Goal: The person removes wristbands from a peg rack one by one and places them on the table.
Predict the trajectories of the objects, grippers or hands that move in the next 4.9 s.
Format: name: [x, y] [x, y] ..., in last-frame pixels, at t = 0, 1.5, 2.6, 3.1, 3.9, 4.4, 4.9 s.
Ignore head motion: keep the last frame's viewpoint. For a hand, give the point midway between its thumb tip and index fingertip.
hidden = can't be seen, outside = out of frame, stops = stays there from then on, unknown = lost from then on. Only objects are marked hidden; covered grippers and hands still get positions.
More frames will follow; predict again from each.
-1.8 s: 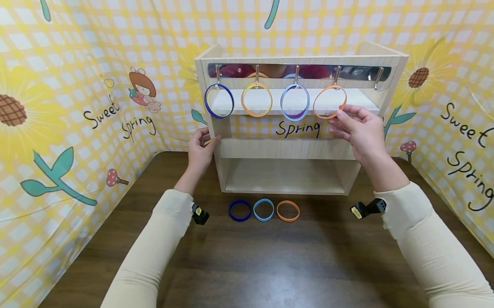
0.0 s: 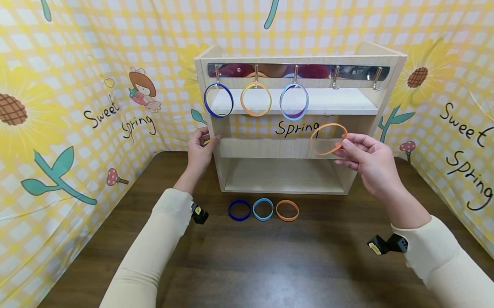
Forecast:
orange wristband: [329, 139] [315, 201] [313, 208] stops
right hand: [332, 141] [315, 198] [313, 206] [313, 207] [314, 207] [309, 193] [304, 165]

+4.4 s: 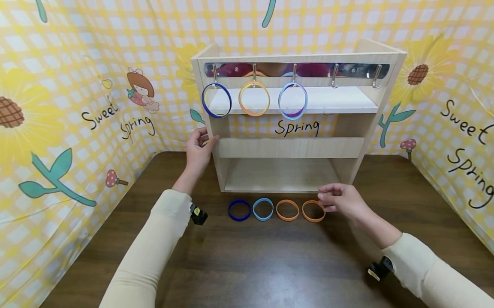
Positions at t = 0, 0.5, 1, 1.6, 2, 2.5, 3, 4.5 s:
light blue wristband: [293, 101] [293, 101] [293, 101] [293, 101] [293, 101] [294, 101] [294, 99] [315, 126]
right hand: [309, 192] [304, 164] [297, 138] [293, 118] [291, 115] [290, 114] [293, 109] [316, 134]

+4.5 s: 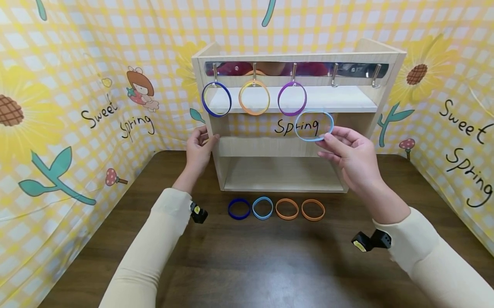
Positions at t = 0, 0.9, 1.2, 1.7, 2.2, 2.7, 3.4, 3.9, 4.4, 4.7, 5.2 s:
light blue wristband: [314, 125] [328, 161] [329, 176] [339, 185] [344, 194] [343, 205] [340, 211] stops
right hand: [316, 133] [330, 166] [332, 179] [341, 189] [346, 196] [343, 206] [340, 211] [340, 213] [341, 213] [341, 212] [334, 198]

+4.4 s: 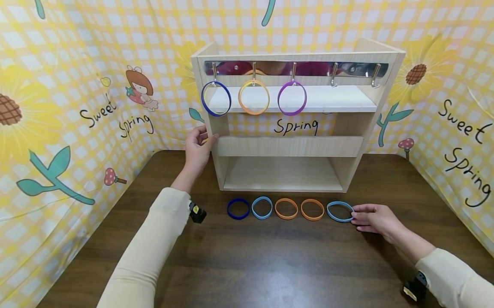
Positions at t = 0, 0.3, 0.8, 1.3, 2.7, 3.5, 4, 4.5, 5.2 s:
purple wristband: [292, 98] [292, 98] [292, 98] [292, 98] [292, 98] [291, 99] [290, 97] [298, 91] [317, 125]
right hand: [340, 212] [341, 212] [333, 197] [318, 174] [293, 112] [289, 108] [293, 103] [302, 96] [322, 125]

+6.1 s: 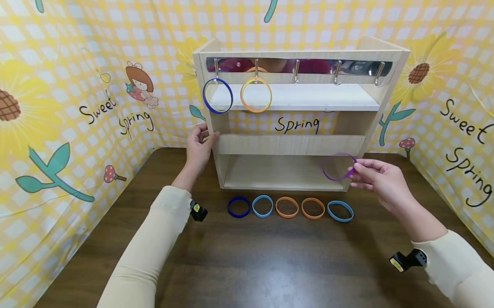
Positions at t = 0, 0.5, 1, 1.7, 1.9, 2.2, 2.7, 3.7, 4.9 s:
purple wristband: [340, 167] [355, 180] [366, 191] [371, 204] [371, 208] [369, 211] stops
right hand: [343, 164] [357, 179] [369, 189] [370, 203] [369, 207] [368, 210] [369, 212] [373, 200] [322, 165]

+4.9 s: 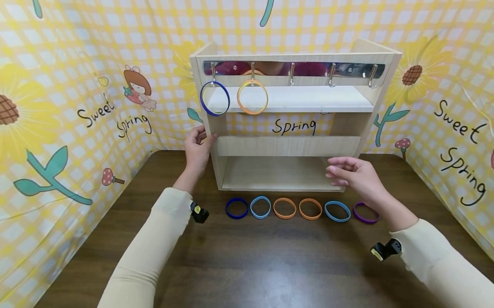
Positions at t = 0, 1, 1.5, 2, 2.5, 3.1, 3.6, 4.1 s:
orange wristband: [252, 98] [252, 98] [252, 98] [252, 98] [252, 99] [253, 98] [254, 93] [254, 117]
right hand: [318, 166] [280, 134] [269, 120] [259, 111] [255, 108] [254, 106] [257, 100] [260, 120]

